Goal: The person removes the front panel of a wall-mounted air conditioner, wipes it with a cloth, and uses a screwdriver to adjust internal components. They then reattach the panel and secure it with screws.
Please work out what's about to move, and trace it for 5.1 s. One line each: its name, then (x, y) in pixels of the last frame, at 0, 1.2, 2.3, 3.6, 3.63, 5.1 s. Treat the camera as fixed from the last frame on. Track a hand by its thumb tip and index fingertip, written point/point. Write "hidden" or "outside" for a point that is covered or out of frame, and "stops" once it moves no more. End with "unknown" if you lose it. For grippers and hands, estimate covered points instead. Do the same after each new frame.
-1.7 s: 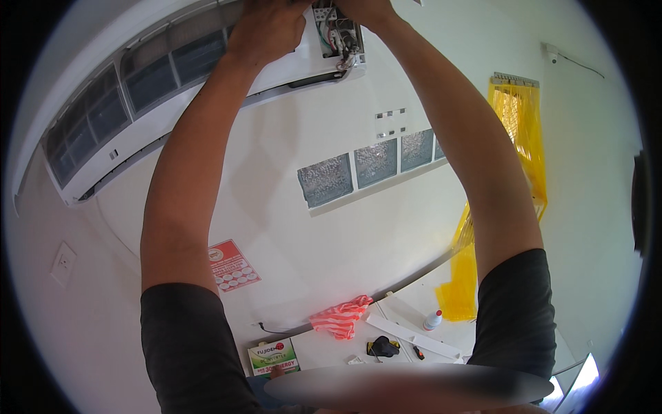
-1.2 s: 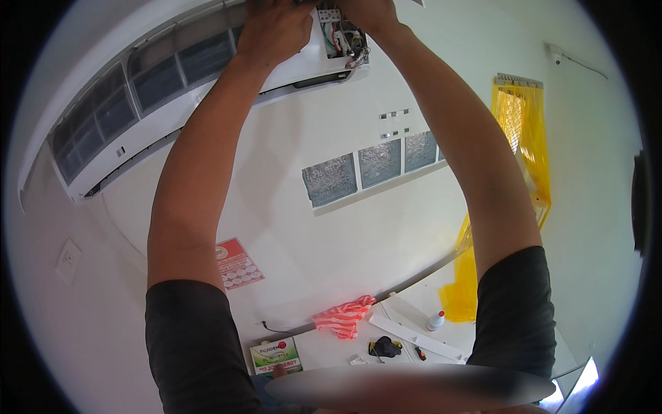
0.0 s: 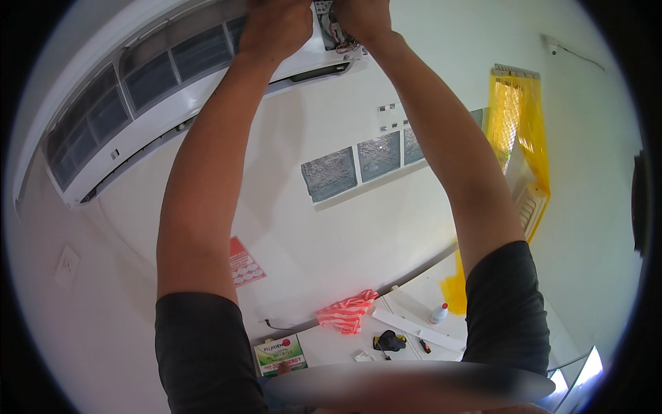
right hand: outside (346, 5)/outside (353, 36)/(354, 27) (353, 25)/(344, 7) (352, 23)/(343, 5) (348, 20)/outside

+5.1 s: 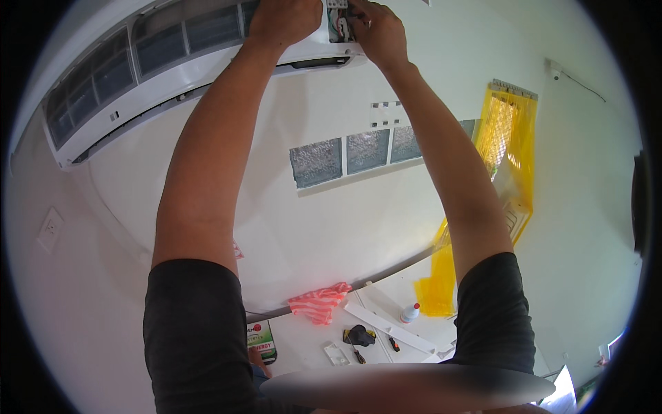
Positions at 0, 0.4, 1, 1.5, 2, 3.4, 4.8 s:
white plastic cover panel: (335, 354) (335, 354) (335, 354) (335, 354) (335, 354) (346, 343) (381, 373)
right hand: (356, 17)/outside (361, 17)/(355, 3) (365, 13)/outside (368, 6)/outside outside (353, 358)/(356, 357) (373, 377)/(368, 352)

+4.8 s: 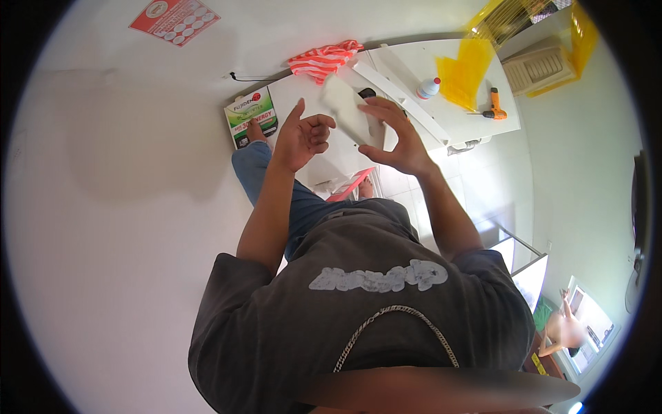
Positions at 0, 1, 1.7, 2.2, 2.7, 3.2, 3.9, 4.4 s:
white plastic cover panel: (352, 110) (293, 74) (307, 142) (302, 150) (306, 106) (327, 135) (320, 212) (277, 166)
black and yellow cloth: (367, 94) (367, 94) (367, 94) (366, 90) (368, 73) (396, 93) (350, 135) (350, 117)
left hand: (306, 106)/(323, 122) (301, 124)/(292, 107) (294, 175)/(295, 175) (291, 176)/(292, 178) (294, 137)/(299, 144) (288, 117)/(292, 103) (307, 101)/(326, 105) (254, 84)/(292, 59)
right hand: (370, 146)/(365, 107) (338, 103)/(356, 71) (372, 122)/(378, 119) (376, 97)/(381, 94) (373, 92)/(369, 81) (402, 77)/(382, 73) (328, 148)/(325, 120) (363, 106)/(354, 83)

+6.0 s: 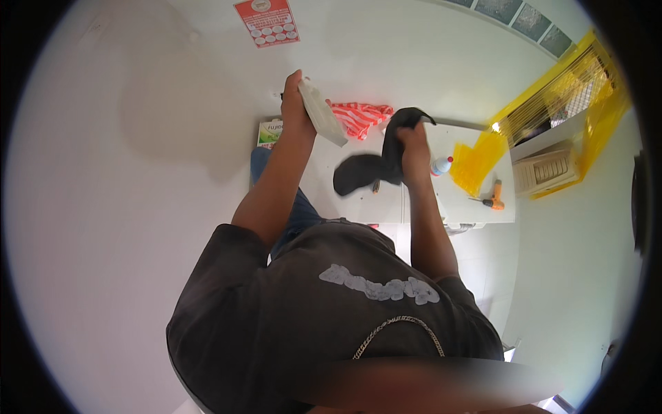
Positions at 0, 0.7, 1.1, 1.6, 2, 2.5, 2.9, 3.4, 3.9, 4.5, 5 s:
white plastic cover panel: (323, 112) (397, 71) (364, 114) (338, 92) (317, 103) (328, 106) hidden hidden hidden hidden hidden
black and yellow cloth: (385, 157) (408, 133) (376, 119) (364, 152) (351, 166) stops
left hand: (298, 74)/(310, 79) (364, 84)/(368, 89) (356, 126)/(357, 118) (297, 84)/(306, 83) (286, 89)/(291, 93) (298, 88)/(305, 96) (276, 121)/(272, 127) (277, 130)/(276, 134) (275, 128)/(274, 134) (274, 123)/(275, 124) outside
right hand: (381, 133)/(385, 118) (450, 82)/(435, 87) (398, 100)/(391, 91) (366, 129)/(367, 129) (363, 110)/(362, 95) (353, 126)/(338, 91) unknown

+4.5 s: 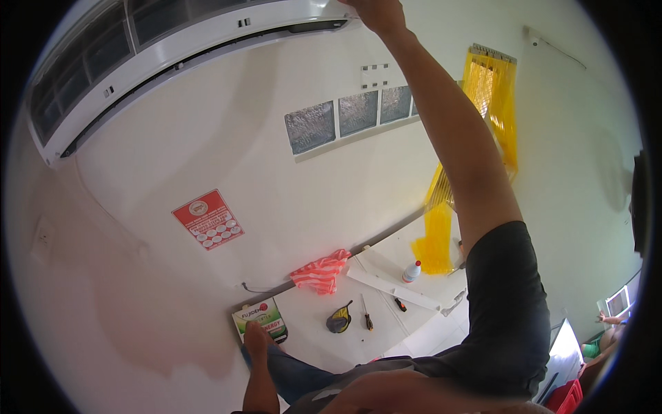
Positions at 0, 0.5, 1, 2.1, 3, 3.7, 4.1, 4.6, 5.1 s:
white plastic cover panel: hidden outside hidden (326, 5) outside stops
black and yellow screwdriver: (368, 320) (368, 320) (368, 320) (414, 206) (460, 5) outside outside outside outside
left hand: (258, 323)/(258, 323) (291, 114)/(288, 120) (283, 298)/(272, 286) outside outside outside outside outside outside

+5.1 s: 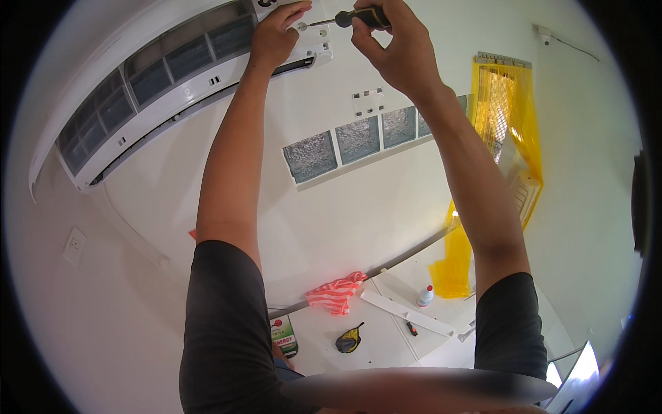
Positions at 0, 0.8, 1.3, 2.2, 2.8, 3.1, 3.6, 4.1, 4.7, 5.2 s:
black and yellow screwdriver: (358, 18) (353, 19) (334, 12) (334, 5) (341, 11) (345, 11) (339, 14) (337, 10) (336, 13) (324, 11)
right hand: (359, 25)/(365, 5) (351, 29)/(365, 17) (333, 16)/outside (330, 7)/outside (342, 8)/outside (343, 16)/outside (342, 11)/outside (339, 5)/outside (338, 11)/outside (323, 14)/(334, 3)

